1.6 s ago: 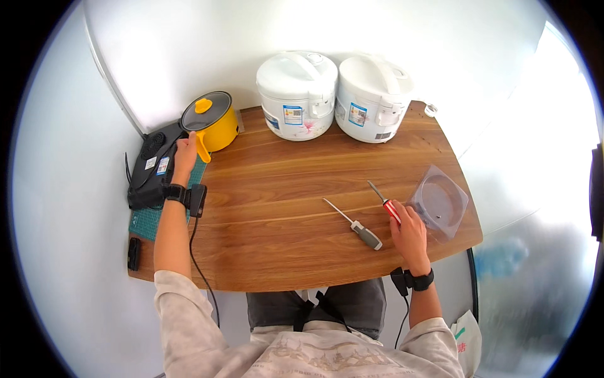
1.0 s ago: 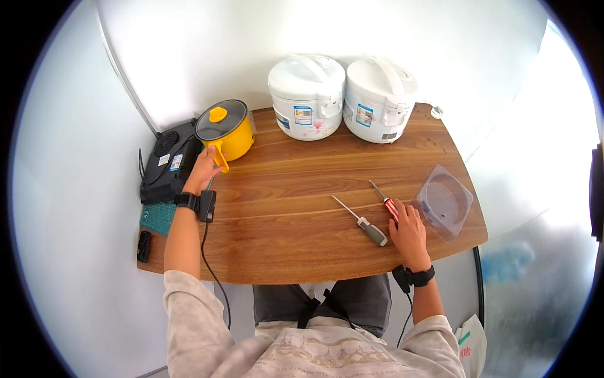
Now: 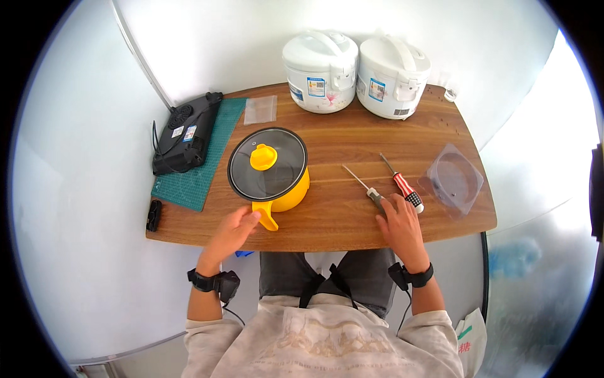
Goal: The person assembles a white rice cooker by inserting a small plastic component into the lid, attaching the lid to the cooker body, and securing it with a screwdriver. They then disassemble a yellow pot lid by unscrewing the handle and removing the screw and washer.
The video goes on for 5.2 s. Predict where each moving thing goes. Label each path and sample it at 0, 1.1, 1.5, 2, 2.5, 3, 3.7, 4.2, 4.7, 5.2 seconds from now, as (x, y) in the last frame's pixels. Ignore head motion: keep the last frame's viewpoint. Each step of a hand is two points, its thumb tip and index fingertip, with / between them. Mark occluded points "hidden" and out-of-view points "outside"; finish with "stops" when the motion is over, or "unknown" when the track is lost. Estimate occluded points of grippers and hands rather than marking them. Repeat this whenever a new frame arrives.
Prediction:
yellow pot with handle: (274, 176) (274, 176) (254, 168) (233, 164) stops
glass lid with yellow knob: (267, 163) (251, 149) (190, 205) (253, 208) (326, 175) (328, 192) (328, 193) (328, 196) (324, 195) (326, 207)
gray-handled screwdriver: (372, 193) (332, 200) (294, 189) (321, 171) (378, 199) (364, 223) (359, 227) (354, 228) (349, 224) (360, 219)
left hand: (255, 209)/(261, 214) (245, 157)/(234, 141) (181, 212)/(191, 198) (229, 198)/(257, 188) (318, 165)/(331, 163) (322, 173)/(331, 189) (326, 175)/(333, 191) (324, 178)/(330, 190) (321, 173)/(328, 189) (330, 189)/(329, 204)
right hand: (381, 217)/(386, 199) (314, 217)/(322, 196) (282, 210)/(294, 163) (312, 186)/(319, 163) (377, 209)/(380, 190) (372, 239)/(378, 227) (368, 240)/(375, 231) (364, 242)/(367, 227) (362, 239)/(357, 219) (388, 237)/(363, 217)

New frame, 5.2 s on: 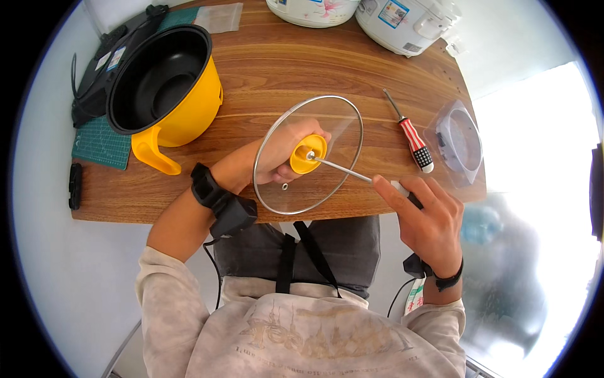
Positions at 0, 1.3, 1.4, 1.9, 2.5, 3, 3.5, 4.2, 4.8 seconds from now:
glass lid with yellow knob: (309, 154) (301, 125) (301, 125) (304, 128) (313, 135) (311, 136) (298, 128) (302, 128) (293, 117)
gray-handled screwdriver: (385, 184) (340, 196) (340, 196) (342, 198) (354, 203) (356, 202) (361, 180) (370, 187) (328, 196)
left hand: (319, 127)/(317, 151) (291, 95)/(308, 114) (290, 95)/(308, 113) (292, 99)/(310, 109) (297, 112)/(307, 112) (297, 108)/(306, 113) (299, 97)/(301, 120) (298, 93)/(302, 118) (270, 79)/(285, 97)
right hand: (403, 206)/(379, 177) (348, 213)/(339, 189) (349, 213)/(339, 189) (351, 215)/(338, 191) (364, 218)/(349, 195) (361, 219)/(354, 190) (372, 204)/(361, 171) (369, 205)/(368, 177) (339, 209)/(320, 192)

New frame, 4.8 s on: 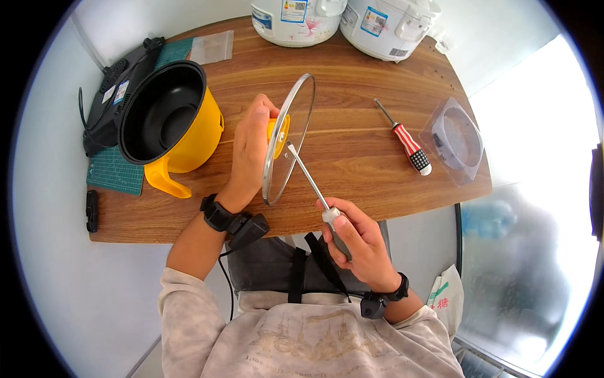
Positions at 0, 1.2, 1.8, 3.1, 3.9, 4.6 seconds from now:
gray-handled screwdriver: (327, 208) (329, 204) (333, 209) (328, 207) (333, 207) (354, 182)
left hand: (260, 107)/(278, 120) (264, 116)/(275, 125) (264, 122)/(277, 127) (261, 113)/(276, 119) (266, 122)/(275, 128) (275, 114)/(282, 131)
right hand: (337, 219)/(319, 204) (339, 211)/(319, 200) (341, 220)/(321, 205) (336, 218)/(321, 202) (339, 219)/(322, 201) (365, 203)/(347, 172)

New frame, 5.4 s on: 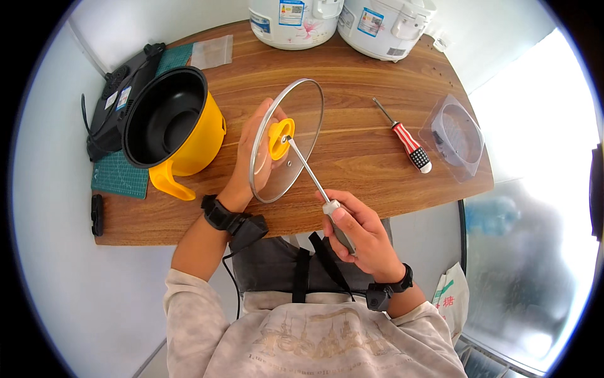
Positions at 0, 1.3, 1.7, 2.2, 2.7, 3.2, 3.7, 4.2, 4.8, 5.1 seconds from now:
glass lid with yellow knob: (285, 140) (282, 139) (282, 139) (284, 140) (287, 143) (283, 141) (292, 151) (288, 147) (287, 147) (281, 137)
gray-handled screwdriver: (327, 201) (327, 204) (326, 204) (326, 205) (326, 208) (322, 207) (335, 212) (339, 201) (344, 188) (336, 200)
left hand: (269, 115)/(280, 125) (266, 117)/(278, 121) (266, 117)/(278, 122) (265, 114)/(280, 121) (267, 114)/(279, 124) (268, 116)/(281, 123) (273, 128)/(279, 133) (274, 117)/(284, 129) (285, 119)/(291, 134) (271, 112)/(281, 123)
right hand: (337, 210)/(320, 195) (337, 213)/(317, 198) (335, 214)/(316, 199) (335, 214)/(316, 199) (332, 220)/(316, 201) (324, 221)/(313, 200) (339, 222)/(321, 205) (339, 218)/(334, 185) (359, 206)/(345, 177) (342, 210)/(327, 190)

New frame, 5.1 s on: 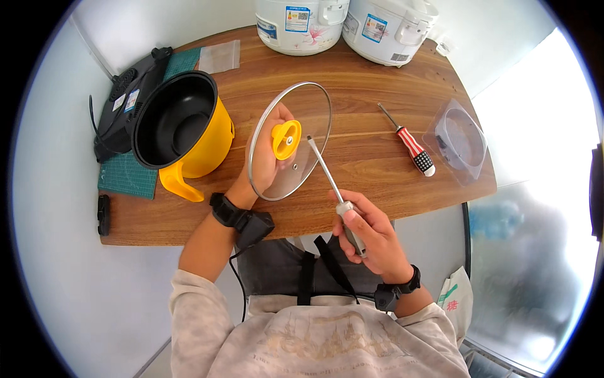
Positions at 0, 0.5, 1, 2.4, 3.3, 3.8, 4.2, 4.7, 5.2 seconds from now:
glass lid with yellow knob: (289, 141) (282, 142) (281, 145) (294, 155) (288, 146) (288, 146) (288, 148) (296, 156) (292, 155)
gray-handled screwdriver: (342, 202) (330, 208) (326, 210) (354, 181) (330, 208) (330, 207) (331, 208) (338, 211) (346, 189)
left hand: (279, 117)/(289, 127) (265, 120)/(275, 124) (265, 120)/(275, 126) (290, 128)/(293, 138) (281, 121)/(288, 131) (279, 122)/(287, 129) (281, 124)/(286, 132) (281, 131)/(281, 139) (287, 123)/(291, 140)
right hand: (348, 212)/(333, 193) (338, 218)/(319, 197) (332, 222)/(315, 202) (376, 206)/(351, 170) (333, 218)/(320, 201) (334, 216)/(319, 201) (333, 218)/(319, 202) (344, 217)/(323, 205) (359, 210)/(344, 180)

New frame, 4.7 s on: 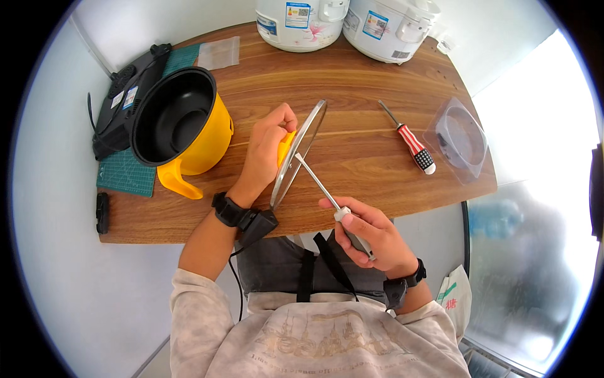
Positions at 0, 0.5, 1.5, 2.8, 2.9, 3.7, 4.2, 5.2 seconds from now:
glass lid with yellow knob: (296, 153) (292, 152) (295, 147) (291, 149) (291, 149) (289, 144) (297, 148) (309, 153)
gray-handled screwdriver: (339, 209) (346, 187) (335, 205) (336, 202) (336, 202) (355, 179) (340, 162) (339, 152)
left hand: (281, 128)/(281, 136) (287, 120)/(291, 136) (286, 122)/(286, 134) (284, 119)/(289, 131) (284, 120)/(289, 131) (280, 116)/(287, 129) (290, 120)/(292, 134) (293, 130)/(301, 135)
right hand: (345, 215)/(323, 203) (359, 208)/(345, 177) (342, 207)/(320, 198) (340, 209)/(325, 195) (340, 209)/(324, 196) (358, 192)/(352, 164) (316, 160)/(312, 165) (312, 152)/(311, 156)

